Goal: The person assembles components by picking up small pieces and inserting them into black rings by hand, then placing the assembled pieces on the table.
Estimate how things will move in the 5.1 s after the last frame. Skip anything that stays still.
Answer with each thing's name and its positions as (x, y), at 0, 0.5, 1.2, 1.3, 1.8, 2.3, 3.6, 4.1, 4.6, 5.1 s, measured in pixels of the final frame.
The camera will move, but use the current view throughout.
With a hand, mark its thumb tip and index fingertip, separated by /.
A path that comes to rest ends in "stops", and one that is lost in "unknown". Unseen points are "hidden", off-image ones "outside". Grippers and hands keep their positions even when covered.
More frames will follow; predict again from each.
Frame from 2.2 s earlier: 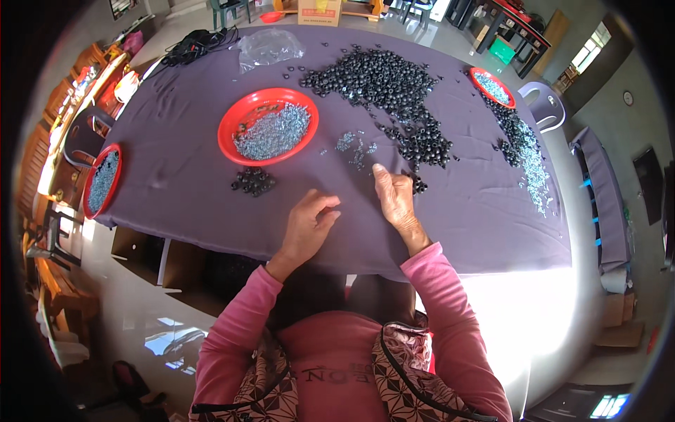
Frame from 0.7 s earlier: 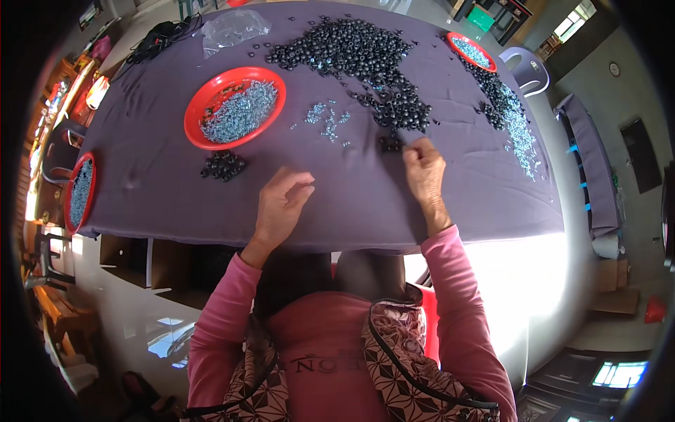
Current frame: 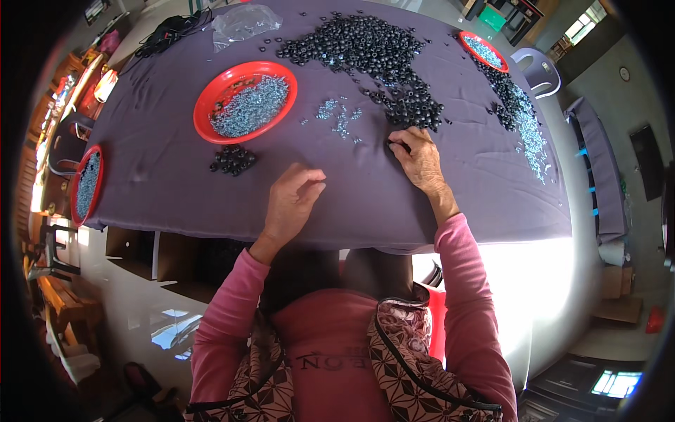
black ring: hidden (393, 147) (326, 140) (326, 142) (308, 161) (298, 152) (312, 147) (309, 153) (312, 154) (314, 157)
left hand: (320, 185)/(322, 176) (322, 185)/(324, 176) (315, 140)/(322, 136) (317, 140)/(323, 134) (303, 164)/(306, 154) (293, 155)/(298, 146) (301, 146)/(308, 136) (303, 156)/(309, 148) (307, 158)/(312, 150) (310, 159)/(316, 152)
right hand: (396, 146)/(395, 137) (391, 149)/(393, 140) (333, 139)/(325, 133) (331, 143)/(324, 136) (330, 128)/(323, 127) (317, 130)/(310, 127) (313, 148)/(312, 140) (394, 163)/(398, 156) (402, 156)/(404, 149) (397, 158)/(397, 149)

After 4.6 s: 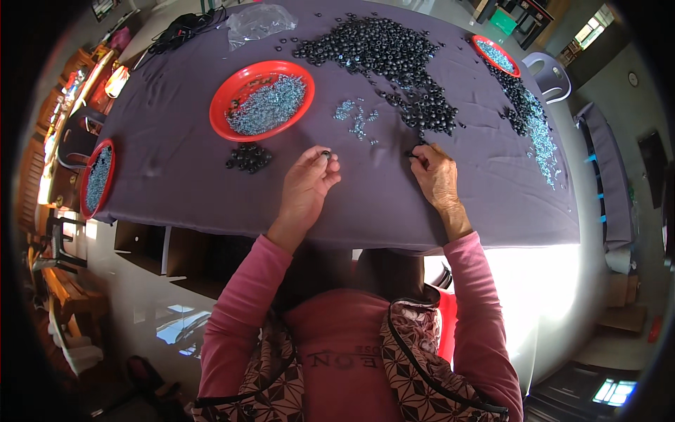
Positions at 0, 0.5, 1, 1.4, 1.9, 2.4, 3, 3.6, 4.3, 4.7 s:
black ring: (327, 154) (330, 158) (341, 158) (346, 161) (347, 162) (347, 160) (348, 159) (351, 159) (336, 152) hidden
small black cap: (409, 155) (407, 156) (391, 152) (348, 156) (351, 160) (351, 158) (350, 158) (352, 158) (337, 152) hidden
left hand: (323, 158)/(328, 150) (325, 160)/(331, 153) (335, 160)/(342, 153) (340, 165)/(345, 157) (344, 167)/(348, 156) (343, 165)/(347, 155) (343, 165)/(349, 155) (346, 163)/(350, 155) (330, 158)/(333, 150) (249, 150)/(250, 141)
right hand: (415, 159)/(418, 152) (410, 161)/(410, 151) (393, 155)/(392, 149) (352, 158)/(347, 149) (355, 161)/(352, 153) (356, 163)/(354, 150) (376, 131)/(359, 165) (356, 142)/(357, 171) (366, 144)/(358, 176) (388, 181)/(402, 200)

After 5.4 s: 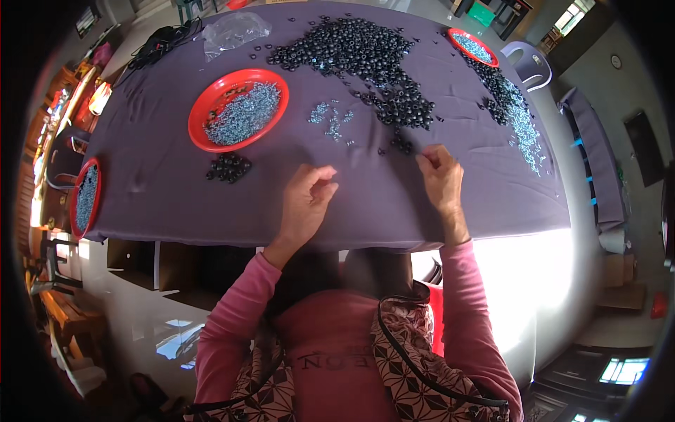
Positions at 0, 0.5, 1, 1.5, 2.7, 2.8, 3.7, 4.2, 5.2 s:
black ring: hidden hidden hidden hidden hidden hidden (333, 166) (326, 172) (322, 175)
left hand: (334, 185)/(334, 174) (336, 186)/(337, 176) (335, 185)/(337, 177) (332, 186)/(334, 176) (334, 186)/(336, 177) (334, 187)/(336, 178) (324, 171)/(330, 162) (315, 167)/(324, 156) (312, 170)/(320, 162)
right hand: (420, 157)/(427, 151) (411, 147)/(417, 134) (390, 155)/(390, 145) (381, 161)/(382, 154) (431, 139)/(431, 133) (439, 128)/(441, 122) (339, 170)/(337, 160) (323, 179)/(321, 161) (323, 180)/(321, 167)

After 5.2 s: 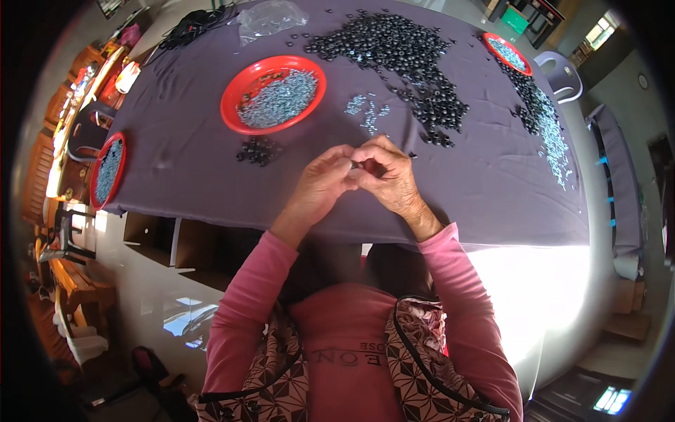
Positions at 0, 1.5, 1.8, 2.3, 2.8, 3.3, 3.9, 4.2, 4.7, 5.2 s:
black ring: (355, 165) (369, 157) (364, 159) (355, 153) (346, 146) (347, 149) (354, 149) (350, 150) (344, 150) (337, 150)
left hand: (346, 159)/(355, 152) (364, 159)/(371, 151) (359, 159)/(365, 153) (350, 153)/(361, 149) (343, 149)/(348, 143) (343, 150)/(348, 144) (348, 149)/(355, 142) (344, 154)/(350, 146) (335, 150)/(340, 142) (333, 150)/(340, 140)
right hand: (356, 170)/(356, 156) (376, 158)/(375, 150) (370, 158)/(368, 152) (364, 152)/(362, 148) (427, 146)/(425, 144) (395, 138)/(389, 133) (362, 144)/(359, 137) (351, 148)/(348, 142) (340, 147)/(342, 144) (342, 155)/(340, 141)

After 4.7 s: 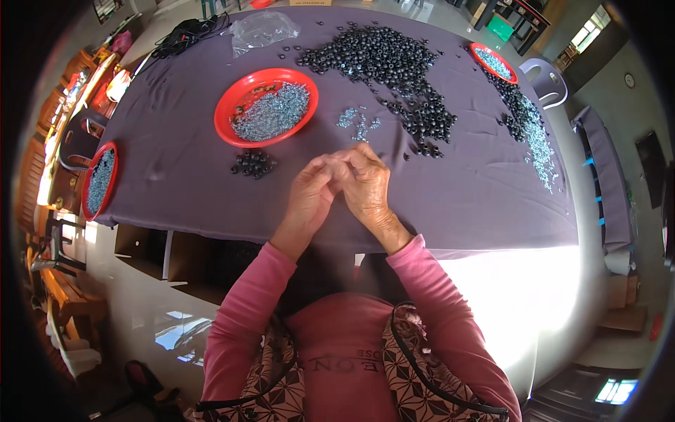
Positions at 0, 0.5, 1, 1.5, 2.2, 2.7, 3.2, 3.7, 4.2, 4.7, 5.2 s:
black ring: (336, 166) (330, 166) (341, 167) (345, 167) (350, 167) (353, 168) (352, 166) (351, 169) (351, 171) (327, 166) (305, 163)
small black cap: (406, 157) (406, 157) (406, 157) (405, 164) (348, 166) (353, 167) (351, 165) (350, 168) (350, 171) (326, 166) (304, 163)
left hand: (328, 166)/(333, 158) (326, 166)/(333, 156) (336, 167)/(341, 163) (343, 168)/(348, 162) (348, 168)/(353, 162) (350, 170)/(356, 163) (349, 170)/(352, 160) (349, 170)/(355, 161) (352, 174)/(357, 169) (287, 161)/(288, 153) (276, 157)/(277, 147)
right hand: (333, 163)/(335, 160) (335, 170)/(333, 157) (420, 157)/(419, 153) (410, 161)/(411, 158) (359, 165)/(354, 158) (363, 169)/(354, 161) (382, 142)/(363, 171) (356, 156)/(364, 179) (363, 155)/(362, 184) (383, 201)/(395, 213) (419, 186)/(424, 189)

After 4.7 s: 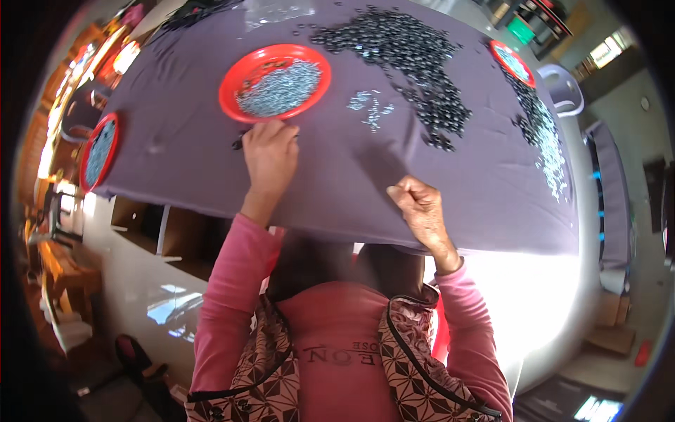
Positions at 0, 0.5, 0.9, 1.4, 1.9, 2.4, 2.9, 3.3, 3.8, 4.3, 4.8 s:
black ring: (337, 148) (314, 142) (296, 138) (288, 133) stops
small black cap: (338, 147) (314, 142) (296, 138) (288, 133) stops
black ring: hidden hidden hidden (449, 148) (446, 146) (359, 152) (355, 162) (351, 158) (342, 144) (345, 144) (351, 144)
left hand: (294, 139)/(296, 131) (282, 133)/(285, 123) (292, 139)/(294, 119) (356, 169)/(361, 158) (368, 170)/(367, 161) (356, 156)/(360, 151) (347, 154)/(357, 150) (343, 157)/(350, 152) (338, 146)/(343, 140) (340, 145)/(345, 140) (345, 146)/(351, 140)
right hand: (391, 189)/(402, 203) (429, 178)/(434, 181) (470, 156)/(471, 151) (451, 154)/(448, 145) (447, 148)/(447, 141) (356, 162)/(361, 151) (352, 168)/(352, 154) (379, 163)/(382, 152) (446, 149)/(445, 146) (383, 125)/(384, 123) (393, 129)/(393, 126)

